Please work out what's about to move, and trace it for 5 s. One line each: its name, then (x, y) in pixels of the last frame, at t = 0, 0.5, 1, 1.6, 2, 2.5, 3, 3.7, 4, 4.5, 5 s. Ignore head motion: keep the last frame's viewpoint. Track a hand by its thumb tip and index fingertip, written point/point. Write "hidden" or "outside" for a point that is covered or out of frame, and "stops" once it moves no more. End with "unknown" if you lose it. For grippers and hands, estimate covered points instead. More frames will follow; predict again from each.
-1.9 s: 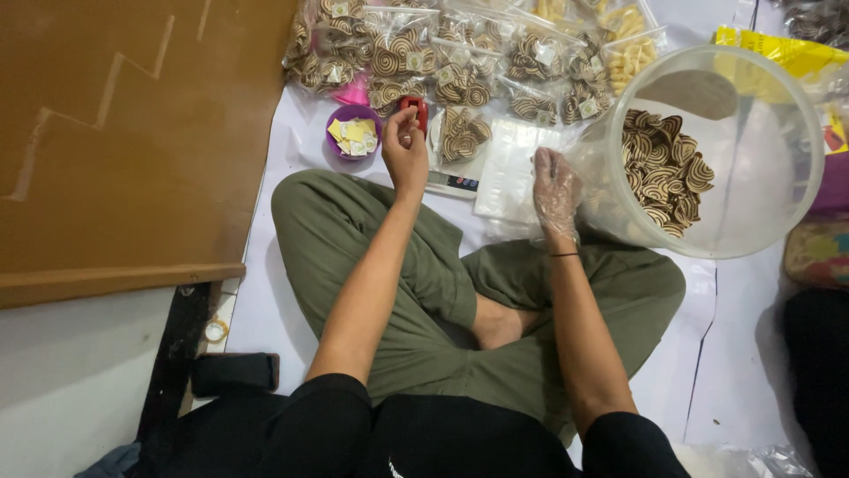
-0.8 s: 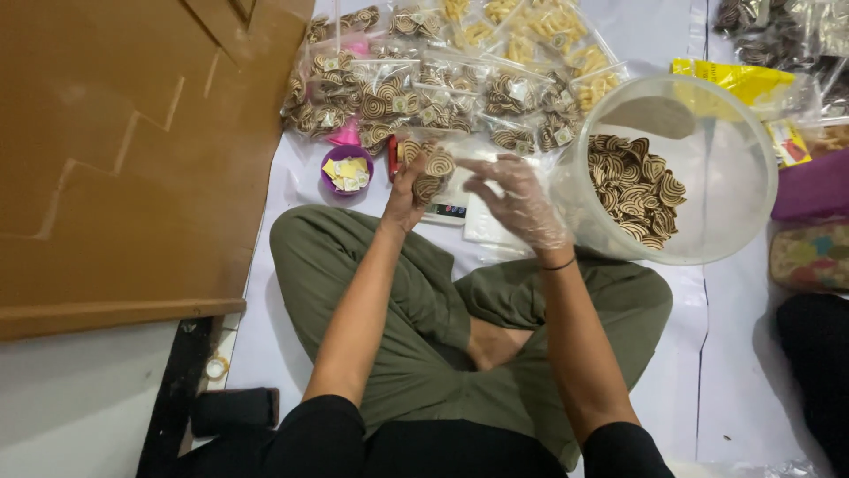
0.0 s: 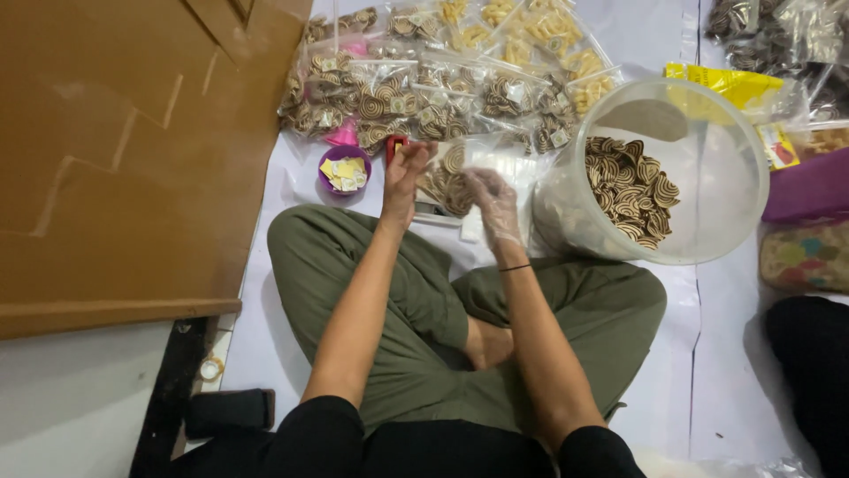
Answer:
small clear bag of spiral crackers: (450, 183) (471, 220) (475, 220) (476, 216) (478, 222) (464, 213) (443, 208) (488, 218) stops
left hand: (427, 152)/(423, 145) (453, 199)/(474, 190) (456, 173)/(458, 178) (399, 143)/(411, 157) (451, 183)/(444, 185) (425, 174)/(427, 169) (424, 172)/(422, 150) (359, 179)/(367, 173) (356, 187)/(364, 165) (350, 172)/(348, 161) (355, 165)/(357, 160)
right hand: (464, 174)/(465, 169) (481, 205)/(482, 201) (496, 205)/(495, 207) (508, 198)/(498, 205) (506, 199)/(496, 203) (482, 213)/(483, 214) (465, 216)/(470, 204) (509, 196)/(501, 203) (507, 196)/(500, 204) (515, 196)/(508, 204) (517, 195)/(508, 206)

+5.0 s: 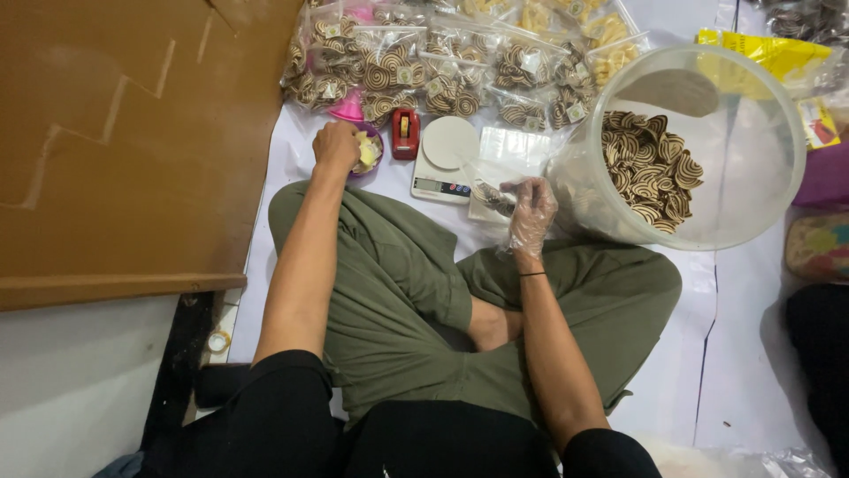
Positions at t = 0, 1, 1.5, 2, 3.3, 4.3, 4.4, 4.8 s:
small clear bag of spiral crackers: (495, 198) (488, 201) (477, 206) (459, 177) (499, 197) (493, 207) stops
small paper label: hidden (431, 128) hidden hidden hidden hidden hidden (482, 205)
left hand: (357, 140)/(359, 136) (426, 131)/(438, 128) (477, 183)/(471, 165) (451, 147)/(449, 151) (459, 182)/(460, 169) (481, 204)/(482, 183) stops
right hand: (523, 175)/(513, 186) (517, 170)/(505, 181) (506, 178)/(497, 190) (502, 182)/(505, 167) (520, 171)/(503, 166) (518, 169)/(496, 169) stops

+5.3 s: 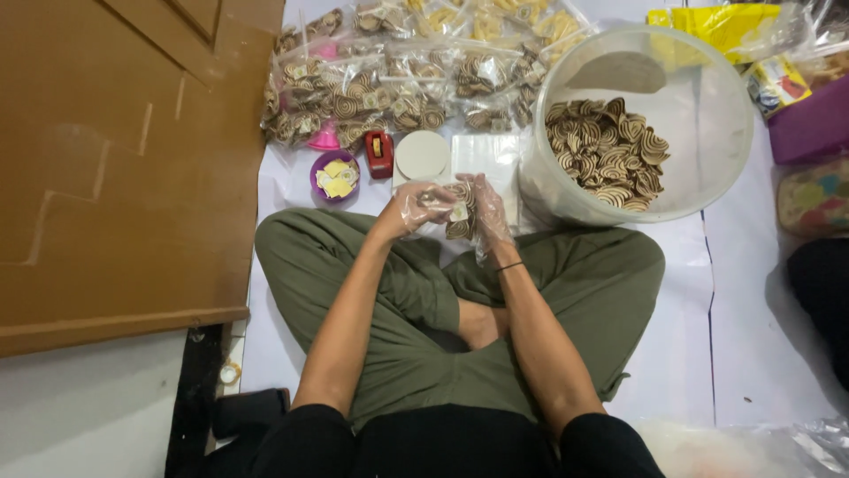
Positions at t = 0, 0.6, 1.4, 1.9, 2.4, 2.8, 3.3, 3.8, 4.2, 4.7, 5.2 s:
small clear bag of spiral crackers: (459, 211) (455, 218) (457, 223) (473, 208) (468, 207) (459, 192) (460, 171) (453, 177) (448, 190) (460, 202) (447, 210)
small paper label: (459, 211) (461, 216) (472, 210) (479, 206) (479, 205) hidden hidden hidden hidden hidden hidden
left hand: (453, 212)/(455, 192) (458, 219)/(458, 205) (454, 209)/(456, 201) (450, 214)/(442, 186) (435, 168)/(440, 173) (420, 152)/(428, 153) (427, 135)/(420, 146) (424, 143)/(422, 138) (437, 158)/(444, 147) (439, 166)/(434, 138) (431, 173)/(439, 184)
right hand: (478, 173)/(452, 176) (477, 174)/(451, 176) (468, 173)/(462, 184) (482, 160)/(467, 179) (486, 173)/(478, 171) (470, 181)/(477, 153) (461, 158)/(460, 153) (483, 152)/(469, 155) (445, 185)/(449, 171) (489, 173)/(477, 177) (462, 192)/(459, 186)

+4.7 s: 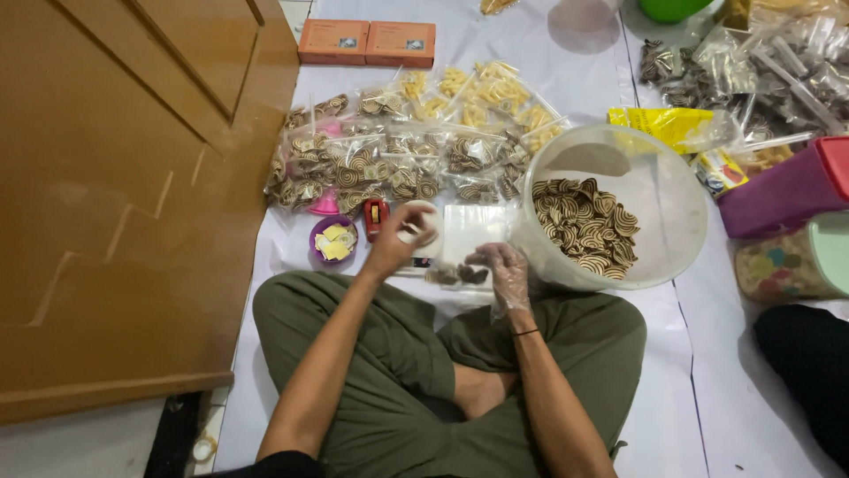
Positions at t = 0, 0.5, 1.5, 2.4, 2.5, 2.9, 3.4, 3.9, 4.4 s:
left hand: (439, 239)/(435, 214) (430, 244)/(437, 255) (435, 246)/(441, 242) (431, 253)/(438, 248) stops
right hand: (483, 246)/(473, 249) (458, 262)/(455, 257) (469, 250)/(462, 249) (473, 248)/(468, 246) (477, 246)/(469, 244) (483, 248)/(477, 242) (480, 250)/(477, 242) (476, 251)/(477, 242) (471, 255)/(470, 251)

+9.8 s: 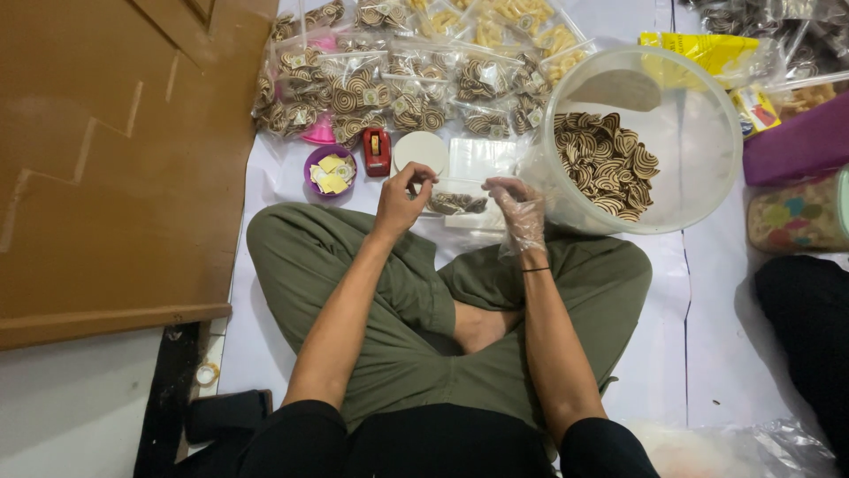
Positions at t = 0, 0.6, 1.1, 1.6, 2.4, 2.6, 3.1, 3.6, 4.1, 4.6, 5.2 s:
small clear bag of spiral crackers: (458, 202) (445, 209) (449, 206) (450, 201) (450, 201) (451, 206) (453, 209) (480, 195) (469, 204) stops
left hand: (432, 183)/(434, 177) (432, 180)/(433, 173) (429, 179)/(433, 177) (431, 183)/(434, 177) (439, 186)/(441, 175) (451, 195)/(450, 189) (450, 198)/(451, 195) (393, 177)/(372, 159) (383, 161)/(367, 159) (379, 156)/(377, 161) (382, 158)/(385, 163)
right hand: (489, 187)/(486, 180) (485, 186)/(484, 181) (481, 185)/(485, 174) (482, 185)/(480, 185) (471, 189)/(471, 186) (466, 193)/(464, 189) (457, 196)/(462, 198) (488, 184)/(489, 191) (499, 186)/(495, 190) (493, 184)/(493, 189) (493, 181)/(489, 184)

